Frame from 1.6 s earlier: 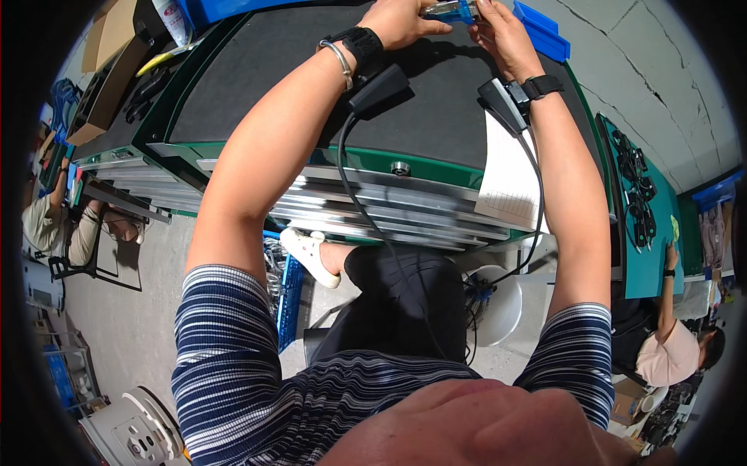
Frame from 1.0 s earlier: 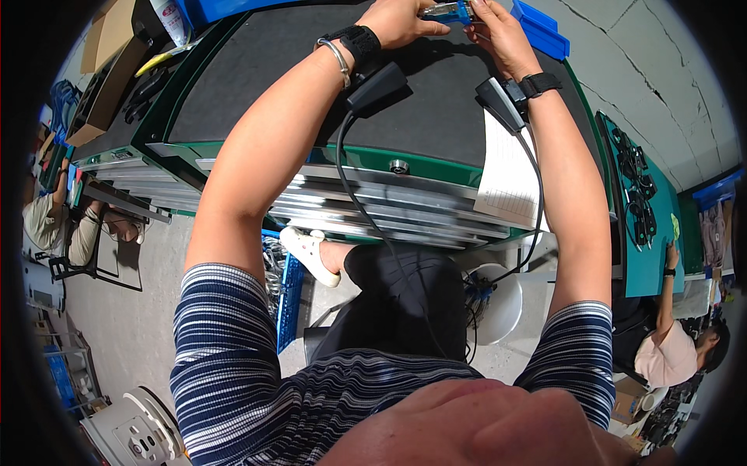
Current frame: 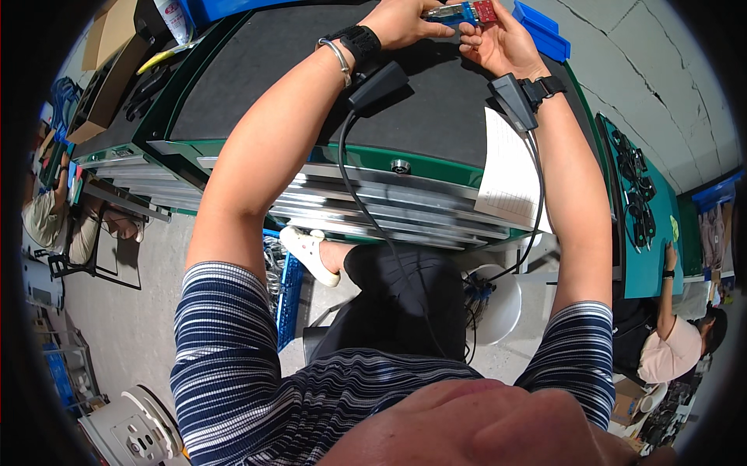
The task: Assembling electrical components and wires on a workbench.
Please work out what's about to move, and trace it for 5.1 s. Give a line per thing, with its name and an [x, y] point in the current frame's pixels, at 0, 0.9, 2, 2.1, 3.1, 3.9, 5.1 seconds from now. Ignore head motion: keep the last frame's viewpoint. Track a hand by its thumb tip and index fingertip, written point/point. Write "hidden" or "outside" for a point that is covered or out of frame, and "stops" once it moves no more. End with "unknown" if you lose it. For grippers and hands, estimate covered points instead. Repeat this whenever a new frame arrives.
left hand: [449, 32]/[442, 16] [445, 32]/[434, 14] [441, 26]/[431, 8] [441, 26]/[430, 7] [435, 26]/[424, 14] [437, 41]/[428, 23] [445, 30]/[435, 21]
right hand: outside/[460, 7] outside/[464, 4] [457, 22]/[450, 23] [456, 23]/[451, 22] [454, 28]/[454, 21] [471, 4]/[458, 16] [461, 9]/[443, 23]

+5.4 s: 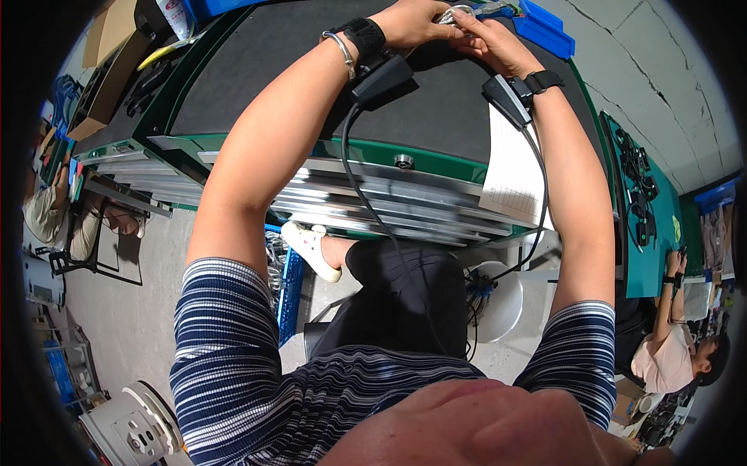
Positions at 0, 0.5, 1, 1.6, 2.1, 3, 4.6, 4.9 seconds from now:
left hand: [457, 33]/[451, 20] [453, 38]/[449, 23] [450, 48]/[442, 39] [455, 34]/[459, 21] [454, 29]/[452, 17] [453, 37]/[446, 23] stops

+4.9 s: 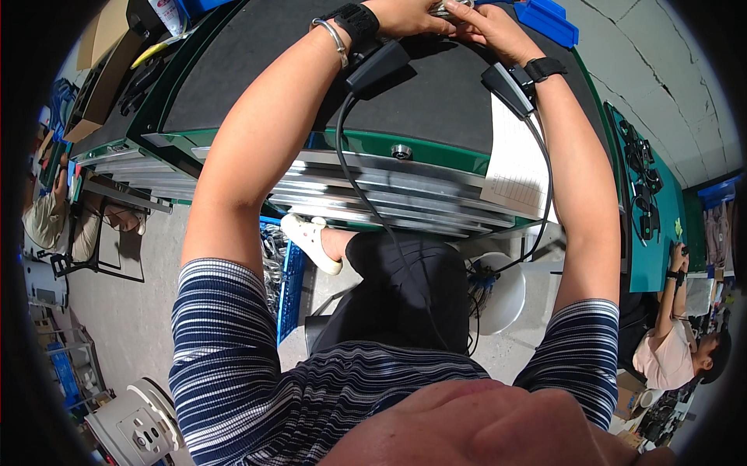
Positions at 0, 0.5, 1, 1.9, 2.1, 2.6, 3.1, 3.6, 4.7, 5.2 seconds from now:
silver cable bundle with blue connectors: [453, 6] [454, 4] [456, 4] [461, 0] outside outside [471, 0] [457, 9] [446, 11] [445, 12]
left hand: [451, 29]/[441, 8] [452, 31]/[441, 8] [456, 26]/[443, 8] [445, 15]/[431, 4] [445, 14]/[432, 12] [450, 15]/[438, 16] [441, 11]/outside [465, 9]/[460, 1] [444, 8]/[433, 20] [439, 7]/[430, 18]
right hand: [448, 5]/[447, 24] [449, 4]/[450, 25] [451, 4]/[451, 25] outside outside outside outside [460, 19]/[457, 3] [453, 24]/[458, 8] [450, 27]/[457, 11]

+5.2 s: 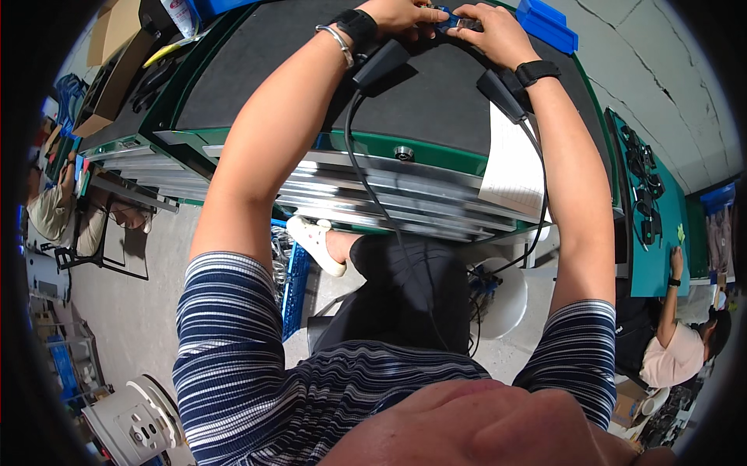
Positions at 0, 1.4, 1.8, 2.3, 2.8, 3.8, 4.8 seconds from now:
left hand: [443, 16]/[434, 26] [447, 21]/[434, 28] outside [450, 23]/[432, 27] [448, 24]/[432, 27] [444, 29]/[428, 32] [443, 37]/[424, 26]

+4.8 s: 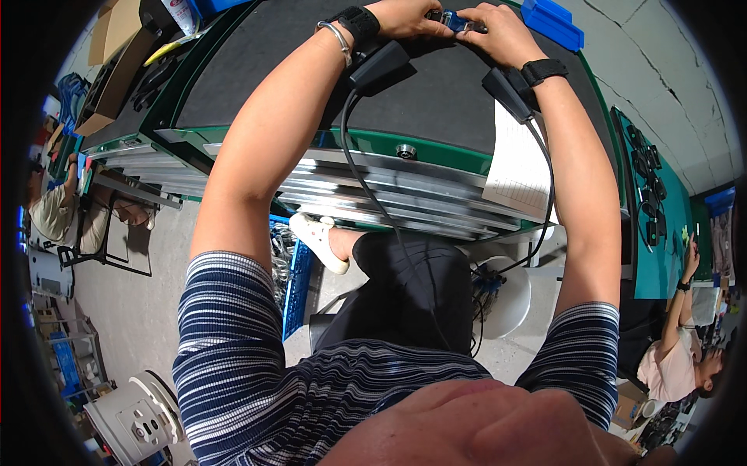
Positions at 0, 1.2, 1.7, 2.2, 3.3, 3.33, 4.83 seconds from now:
silver cable bundle with blue connectors: [452, 20] [456, 18] [455, 23] [457, 18] outside outside [467, 6]
left hand: [447, 33]/[427, 22] [443, 18]/[442, 20] [444, 25]/[443, 29] [447, 20]/[443, 24] [429, 9]/[417, 3] stops
right hand: [459, 34]/[461, 23] [469, 32]/[470, 17] [465, 37]/[462, 22] [466, 29]/[466, 15] outside outside outside

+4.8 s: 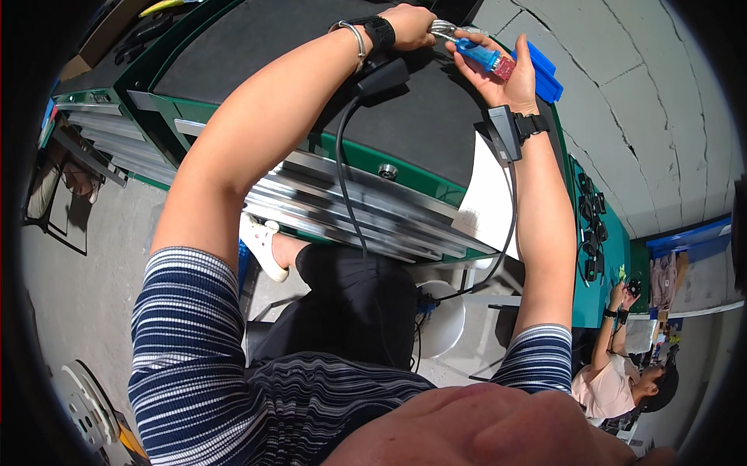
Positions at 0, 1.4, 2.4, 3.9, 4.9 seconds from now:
silver cable bundle with blue connectors: [467, 43] [454, 57] [445, 35] [456, 29] [476, 29]
left hand: [429, 39]/[423, 29] [429, 53]/[430, 37] [422, 31]/outside outside outside
right hand: [526, 37]/[465, 32] [473, 45]/[459, 47] [460, 48]/[460, 44] [451, 48]/[459, 33] [495, 29]/[469, 45]

